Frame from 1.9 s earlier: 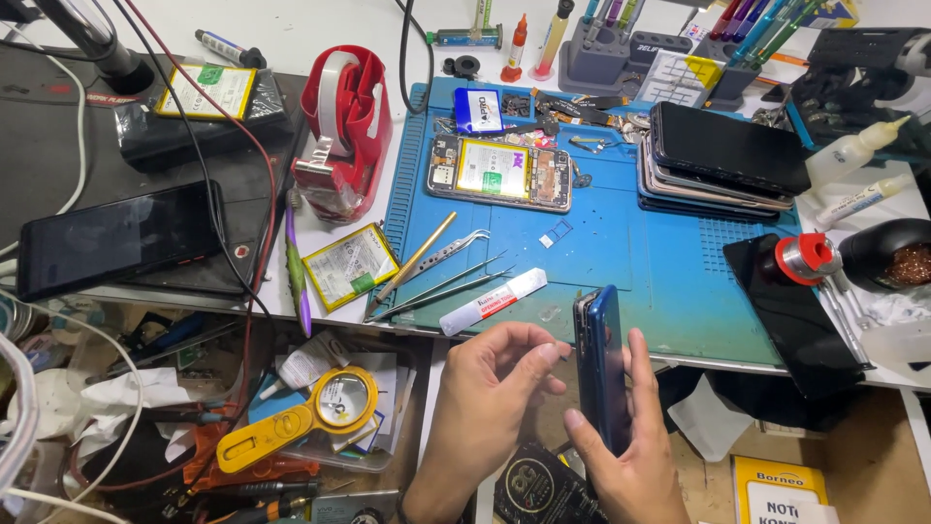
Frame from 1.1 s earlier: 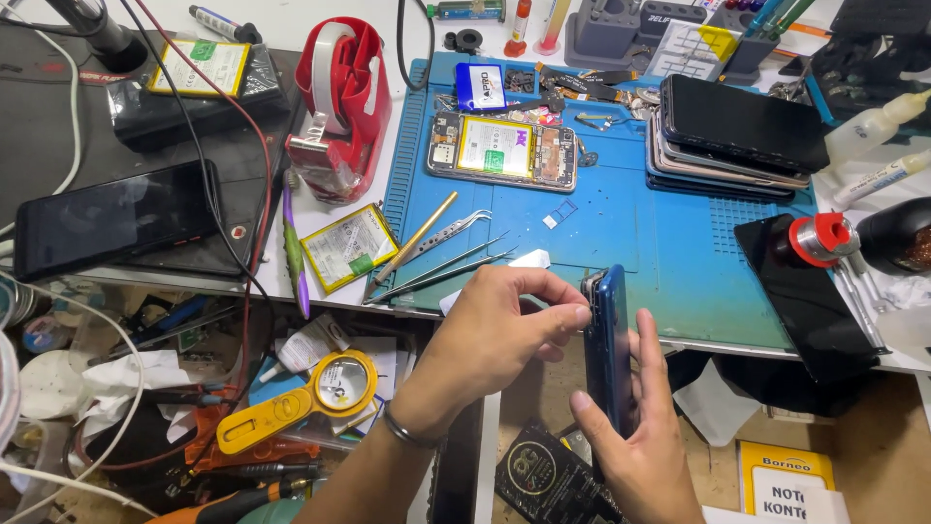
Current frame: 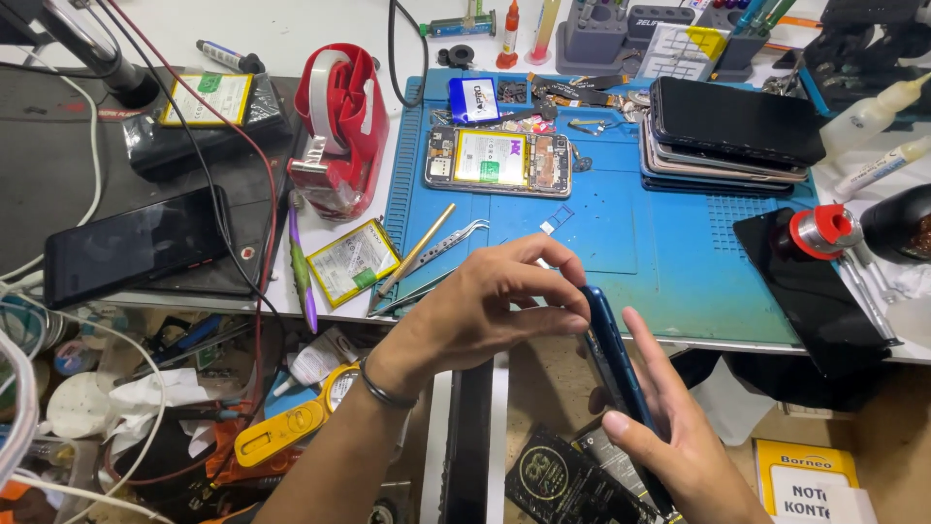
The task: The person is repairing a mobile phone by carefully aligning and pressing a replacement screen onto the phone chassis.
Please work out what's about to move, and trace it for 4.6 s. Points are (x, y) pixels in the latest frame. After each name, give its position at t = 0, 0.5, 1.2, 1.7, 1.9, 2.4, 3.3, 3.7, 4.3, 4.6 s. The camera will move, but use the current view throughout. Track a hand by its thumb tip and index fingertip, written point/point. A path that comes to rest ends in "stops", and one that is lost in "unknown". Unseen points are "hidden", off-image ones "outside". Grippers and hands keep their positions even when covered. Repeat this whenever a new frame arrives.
blue smartphone with loose screen: (623, 381) (612, 391) (613, 394) (613, 393) (614, 393) (617, 392) (620, 404) stops
left hand: (580, 329)/(587, 320) (568, 351)/(574, 342) (569, 349)/(561, 350) (568, 348)/(564, 351) (567, 344)/(563, 349) (568, 347)/(567, 350) (557, 353)/(549, 364) (579, 375)/(556, 369) (597, 413)/(545, 377) (579, 348)/(572, 345)
right hand: (608, 413)/(625, 311) (606, 428)/(613, 317) (603, 427)/(610, 318) (604, 427)/(611, 318) (604, 428)/(610, 318) (606, 430)/(612, 321) (619, 444)/(610, 326) (623, 443)/(611, 329) (626, 447)/(612, 331) (624, 438)/(616, 326)

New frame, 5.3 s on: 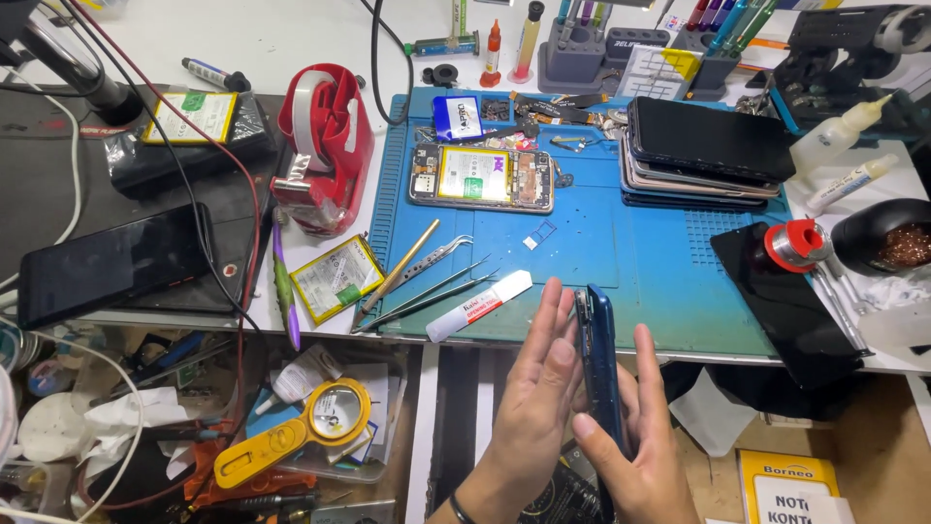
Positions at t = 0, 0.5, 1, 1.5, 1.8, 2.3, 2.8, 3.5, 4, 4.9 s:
blue smartphone with loose screen: (601, 376) (591, 377) (591, 379) (588, 380) stops
left hand: (563, 346)/(554, 288) (562, 350)/(563, 292) (563, 353)/(562, 294) (565, 360)/(561, 296) (555, 353)/(555, 295) (557, 354)/(557, 294) (552, 354)/(554, 294) (559, 364)/(556, 302) stops
right hand: (584, 415)/(644, 329) (574, 423)/(640, 332) (570, 425)/(639, 333) (567, 424)/(639, 334) (561, 429)/(634, 336) stops

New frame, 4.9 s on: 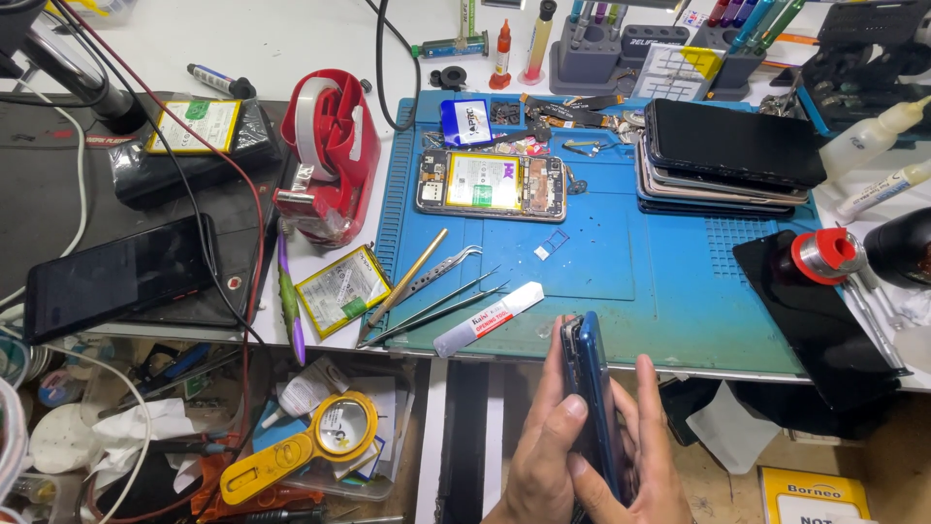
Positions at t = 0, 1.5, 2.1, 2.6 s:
blue smartphone with loose screen: (595, 405) (595, 404) (594, 408) (642, 387)
left hand: (574, 396)/(565, 324) (575, 396)/(572, 320) (571, 402)/(560, 321) (534, 393)/(531, 325)
right hand: (567, 455)/(646, 359) (568, 456)/(648, 359) (572, 455)/(647, 357) (624, 431)/(694, 342)

